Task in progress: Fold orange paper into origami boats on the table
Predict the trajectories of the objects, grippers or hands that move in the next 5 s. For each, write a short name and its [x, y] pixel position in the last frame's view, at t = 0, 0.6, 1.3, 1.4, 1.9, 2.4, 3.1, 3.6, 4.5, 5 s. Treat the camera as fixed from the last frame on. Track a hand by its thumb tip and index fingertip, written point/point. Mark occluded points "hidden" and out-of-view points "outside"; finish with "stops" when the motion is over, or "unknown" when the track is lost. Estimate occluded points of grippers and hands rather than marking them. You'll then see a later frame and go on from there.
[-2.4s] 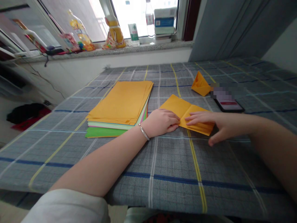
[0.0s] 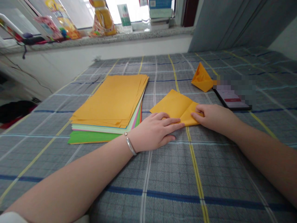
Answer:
left hand: [176, 139]/[183, 125] [175, 139]/[183, 123] [172, 149]/[180, 125] [173, 149]/[180, 125] [180, 145]/[183, 124] [167, 142]/[177, 132] [169, 130]/[174, 130] [169, 130]/[174, 132] [173, 133]/[181, 127] [172, 136]/[178, 129]
right hand: [193, 114]/[200, 119] [193, 114]/[199, 119] [193, 114]/[199, 119] [192, 114]/[198, 118] [193, 114]/[194, 111] [187, 124]/[183, 125] [184, 124]/[180, 112] [188, 116]/[187, 108] [189, 115]/[189, 108] [189, 116]/[189, 115]

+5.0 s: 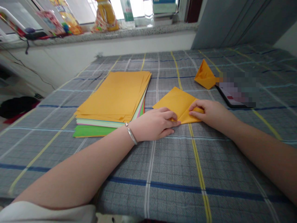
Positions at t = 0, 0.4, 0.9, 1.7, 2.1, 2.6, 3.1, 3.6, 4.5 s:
left hand: [174, 132]/[180, 125] [171, 124]/[175, 124] [180, 138]/[186, 119] unknown
right hand: [191, 112]/[191, 112] [190, 112]/[191, 111] [190, 112]/[192, 109] [192, 117]/[188, 121] [195, 131]/[183, 126] [196, 131]/[181, 124] [193, 120]/[189, 117] [196, 110]/[191, 109] [188, 123]/[182, 124]

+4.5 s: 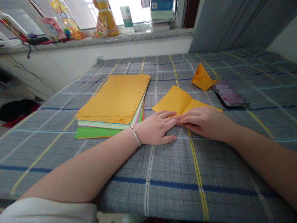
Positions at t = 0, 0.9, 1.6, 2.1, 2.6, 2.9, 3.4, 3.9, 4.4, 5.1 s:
partly folded orange paper sheet: [181, 104] [182, 105] [183, 106] [184, 107] [185, 107] [180, 104] [180, 103] [176, 101] stops
left hand: [177, 139]/[181, 122] [176, 138]/[177, 128] [176, 138]/[178, 127] [176, 138]/[178, 128] [177, 136]/[176, 130] [177, 131]/[177, 126] [176, 124]/[176, 121] [179, 114]/[173, 117] [170, 110]/[167, 112] [171, 110]/[170, 112]
right hand: [185, 124]/[180, 125] [194, 122]/[187, 128] [209, 119]/[200, 126] unknown

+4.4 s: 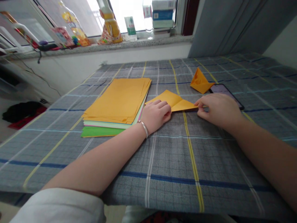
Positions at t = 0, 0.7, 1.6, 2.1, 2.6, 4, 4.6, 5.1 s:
partly folded orange paper sheet: [174, 102] [174, 101] [178, 103] [177, 103] [178, 104] [182, 109] [181, 107] [176, 103]
left hand: [170, 111]/[167, 114] [171, 112]/[170, 113] [167, 112]/[166, 113] [173, 113]/[170, 116] [167, 113]/[166, 115] [164, 117]/[170, 113] [175, 121]/[171, 122] [164, 115]/[162, 116]
right hand: [199, 109]/[200, 110] [191, 108]/[190, 109] [194, 111]/[192, 114] [186, 115]/[185, 119] [196, 113]/[193, 118] [199, 123]/[196, 123] [190, 121]/[186, 122] [200, 114]/[196, 115]

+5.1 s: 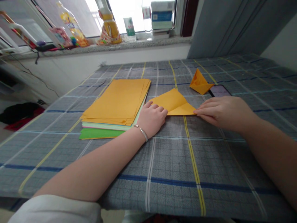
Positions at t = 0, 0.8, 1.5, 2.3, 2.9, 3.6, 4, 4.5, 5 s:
partly folded orange paper sheet: [175, 103] [180, 113] [178, 94] [182, 113] [185, 117] [187, 119] [186, 119] stops
left hand: [164, 116]/[162, 117] [168, 119]/[172, 121] [163, 99]/[154, 102] [164, 109]/[161, 97] [167, 114]/[170, 112] [176, 134]/[184, 121] [177, 134]/[183, 119] [178, 136]/[181, 118] [177, 137]/[182, 119]
right hand: [199, 115]/[195, 115] [192, 115]/[186, 105] [201, 96]/[203, 89] [193, 114]/[189, 106] [197, 121]/[190, 114] [206, 119]/[193, 111] [206, 127]/[189, 119] [202, 127]/[196, 130] [199, 129]/[198, 133]

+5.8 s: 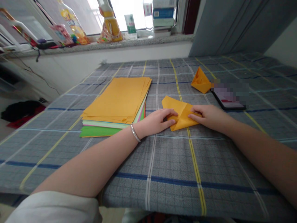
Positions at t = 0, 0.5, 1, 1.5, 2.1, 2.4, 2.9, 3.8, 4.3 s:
partly folded orange paper sheet: [183, 114] [183, 113] [183, 110] [182, 110] [183, 109] stops
left hand: [175, 121]/[178, 116] [178, 131]/[180, 118] [173, 126]/[169, 124] [171, 118]/[174, 116] [174, 124]/[180, 120] [174, 124]/[180, 120] [167, 121]/[177, 119] [172, 126]/[181, 128] [177, 129]/[185, 123]
right hand: [188, 116]/[191, 117] [189, 117]/[193, 116] [193, 119]/[198, 119] [191, 115]/[200, 118] [191, 115]/[199, 118] [190, 115]/[198, 118] [191, 115]/[198, 118] [191, 110]/[198, 113] [190, 108]/[193, 109]

